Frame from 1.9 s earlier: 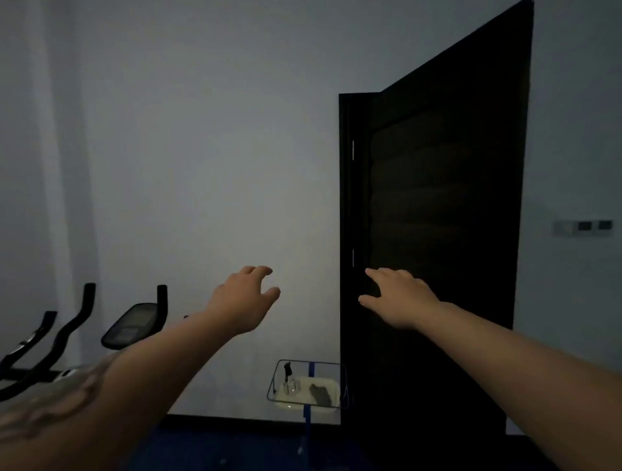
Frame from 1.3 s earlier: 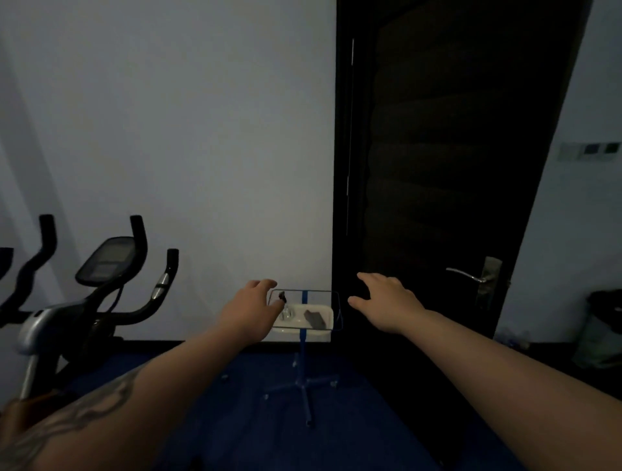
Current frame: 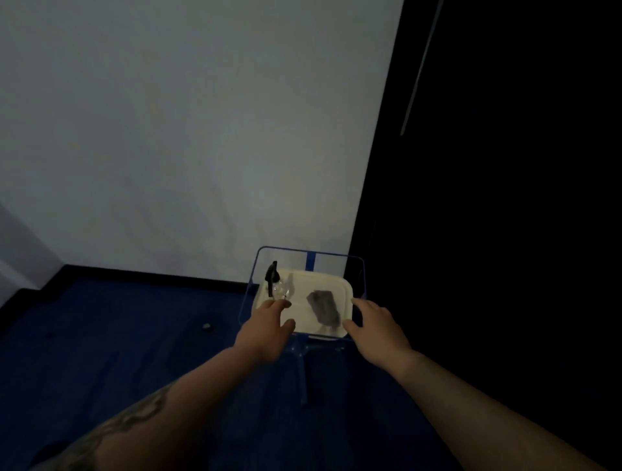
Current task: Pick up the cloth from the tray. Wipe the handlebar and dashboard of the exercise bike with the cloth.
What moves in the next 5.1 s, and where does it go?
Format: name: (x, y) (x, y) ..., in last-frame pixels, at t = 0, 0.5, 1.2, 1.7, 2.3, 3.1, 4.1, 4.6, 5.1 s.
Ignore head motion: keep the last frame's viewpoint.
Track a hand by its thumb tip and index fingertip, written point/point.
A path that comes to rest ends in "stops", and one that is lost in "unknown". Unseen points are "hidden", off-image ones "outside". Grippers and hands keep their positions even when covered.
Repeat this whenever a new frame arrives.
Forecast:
gray cloth: (324, 308) (324, 308) (319, 303) (298, 292) (190, 415) outside outside hidden outside
left hand: (294, 318)/(290, 300) (303, 295)/(297, 289) (303, 318)/(299, 310) (270, 326)/(262, 317) outside unknown
right hand: (344, 315)/(351, 293) (335, 302)/(337, 291) (321, 311)/(324, 302) (303, 295)/(302, 289) (196, 410)/(192, 399) outside outside unknown

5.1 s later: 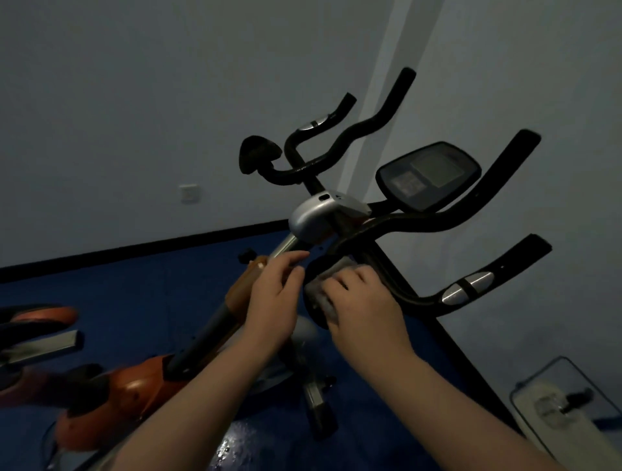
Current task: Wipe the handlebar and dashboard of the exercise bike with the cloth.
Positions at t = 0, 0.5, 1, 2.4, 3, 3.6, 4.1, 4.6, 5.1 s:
gray cloth: (330, 285) (338, 280) (327, 256) (354, 284) (353, 288) (353, 278) (363, 291) (321, 283) (394, 278)
left hand: (301, 267)/(309, 252) (299, 255)/(320, 260) (305, 243)/(315, 265) (330, 250)/(336, 263) (328, 250)/(335, 264) (323, 251)/(330, 264) (317, 261)/(327, 264) (301, 258)/(322, 264) (352, 238)/(361, 231)
right hand: (329, 311)/(326, 294) (338, 282)/(334, 271) (321, 244)/(327, 241) (366, 272)/(367, 275) (354, 279)/(356, 277) (337, 281)/(352, 269) (346, 284)/(355, 274) (319, 290)/(320, 273) (382, 276)/(383, 268)

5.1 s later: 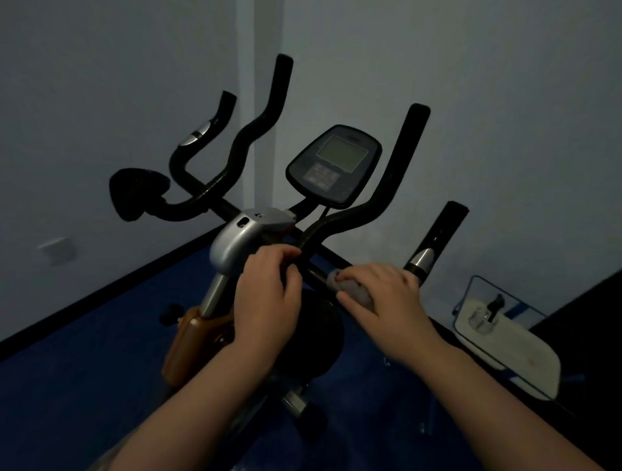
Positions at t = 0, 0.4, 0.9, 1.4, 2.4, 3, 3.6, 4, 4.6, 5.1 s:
gray cloth: (351, 289) (326, 282) (333, 284) (330, 283) (401, 290) (416, 252) (438, 209) (455, 206) (417, 245) (401, 275)
left hand: (294, 264)/(300, 253) (284, 277)/(293, 264) (281, 276)/(290, 267) (281, 276)/(291, 268) (353, 265)/(364, 256) (383, 263)/(387, 266) (378, 264)/(386, 266) (381, 263)/(386, 267) (383, 267)/(384, 277) (351, 281)/(350, 289)
right hand: (338, 292)/(336, 282) (327, 294)/(314, 268) (322, 289)/(315, 268) (319, 280)/(315, 260) (402, 269)/(402, 274) (413, 262)/(405, 259) (439, 201)/(428, 196) (485, 196)/(464, 192) (409, 255)/(415, 230) (405, 261)/(400, 261)

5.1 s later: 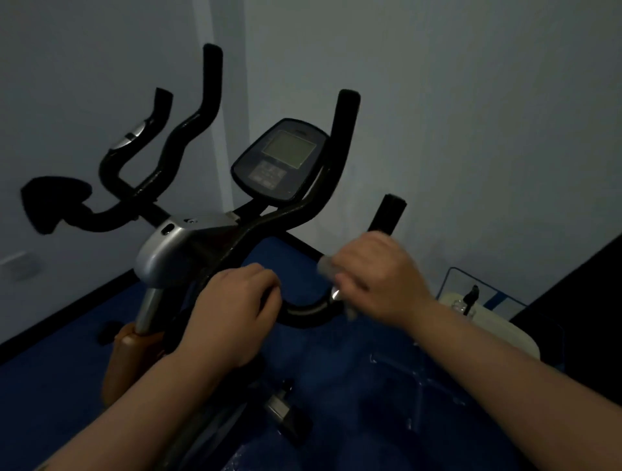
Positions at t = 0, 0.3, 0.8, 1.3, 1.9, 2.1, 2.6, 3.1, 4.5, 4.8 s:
gray cloth: (335, 278) (346, 277) (270, 297) (249, 277) (320, 310) (353, 263) (336, 288) (352, 263) (388, 204) (353, 255)
left hand: (277, 288)/(278, 297) (243, 282)/(248, 282) (212, 290)/(219, 291) (213, 292)/(223, 287) (290, 275)/(286, 293) (292, 274)/(275, 308) (292, 272)/(283, 298) (293, 271)/(283, 302) (296, 266)/(281, 298) (296, 266)/(280, 296)
right hand: (337, 263)/(336, 263) (279, 291)/(294, 304) (263, 313)/(265, 298) (235, 278)/(244, 277) (302, 306)/(311, 309) (353, 246)/(350, 250) (318, 285)/(319, 289) (349, 256)/(349, 247) (400, 198)/(405, 186) (346, 252)/(347, 242)

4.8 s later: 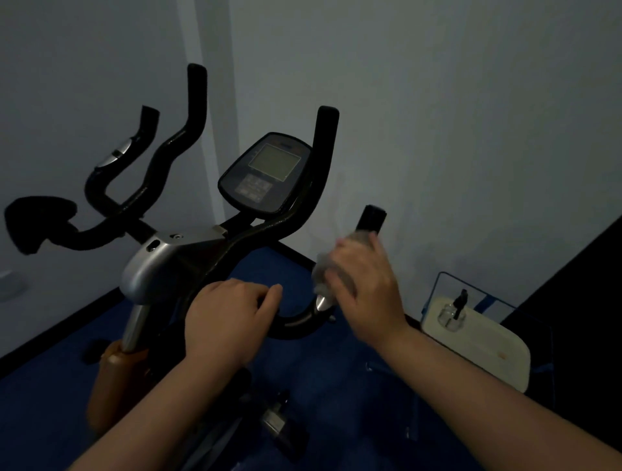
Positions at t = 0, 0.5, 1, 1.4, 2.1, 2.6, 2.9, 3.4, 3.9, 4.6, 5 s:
gray cloth: (336, 265) (264, 312) (246, 303) (239, 302) (228, 275) (219, 255) (235, 253) (272, 226) (257, 225) (299, 195) (263, 229)
left hand: (280, 278)/(266, 308) (213, 303)/(227, 292) (173, 306)/(187, 295) (172, 308)/(188, 299) (168, 313)/(164, 317) (167, 312)/(175, 320) (174, 304)/(181, 296) (198, 269)/(207, 252) (209, 264)/(217, 254) (248, 229)/(260, 221) (248, 237)/(260, 226)
right hand: (329, 263)/(330, 253) (260, 314)/(275, 319) (241, 314)/(244, 301) (232, 303)/(241, 288) (189, 309)/(174, 303) (216, 252)/(210, 247) (248, 254)/(231, 247) (269, 221)/(264, 213) (250, 228)/(244, 221) (287, 188)/(287, 186) (257, 224)/(250, 220)

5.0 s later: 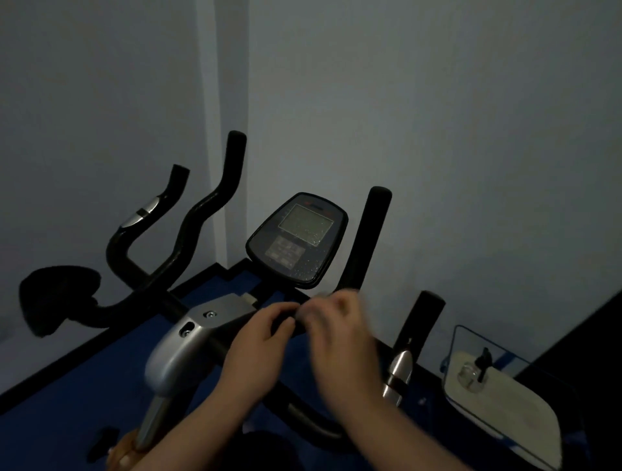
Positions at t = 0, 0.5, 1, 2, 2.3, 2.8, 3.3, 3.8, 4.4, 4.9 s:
gray cloth: (314, 317) (330, 307) (388, 196) (369, 229) (326, 275) (317, 292) (255, 319) (231, 350) (222, 334) (259, 369)
left hand: (290, 319)/(303, 306) (271, 322)/(296, 309) (304, 293)/(312, 313) (299, 293)/(303, 315) (292, 297)/(298, 315) (244, 368)/(255, 343) (214, 406)/(229, 391) (217, 411)/(227, 394) stops
right hand: (307, 312)/(299, 306) (326, 286)/(316, 282) (383, 191)/(384, 169) (363, 226)/(370, 203) (320, 274)/(316, 259) (310, 284)/(305, 268) (244, 329)/(229, 309) (221, 371)/(217, 352) (209, 342)/(213, 324) (263, 386)/(250, 368)

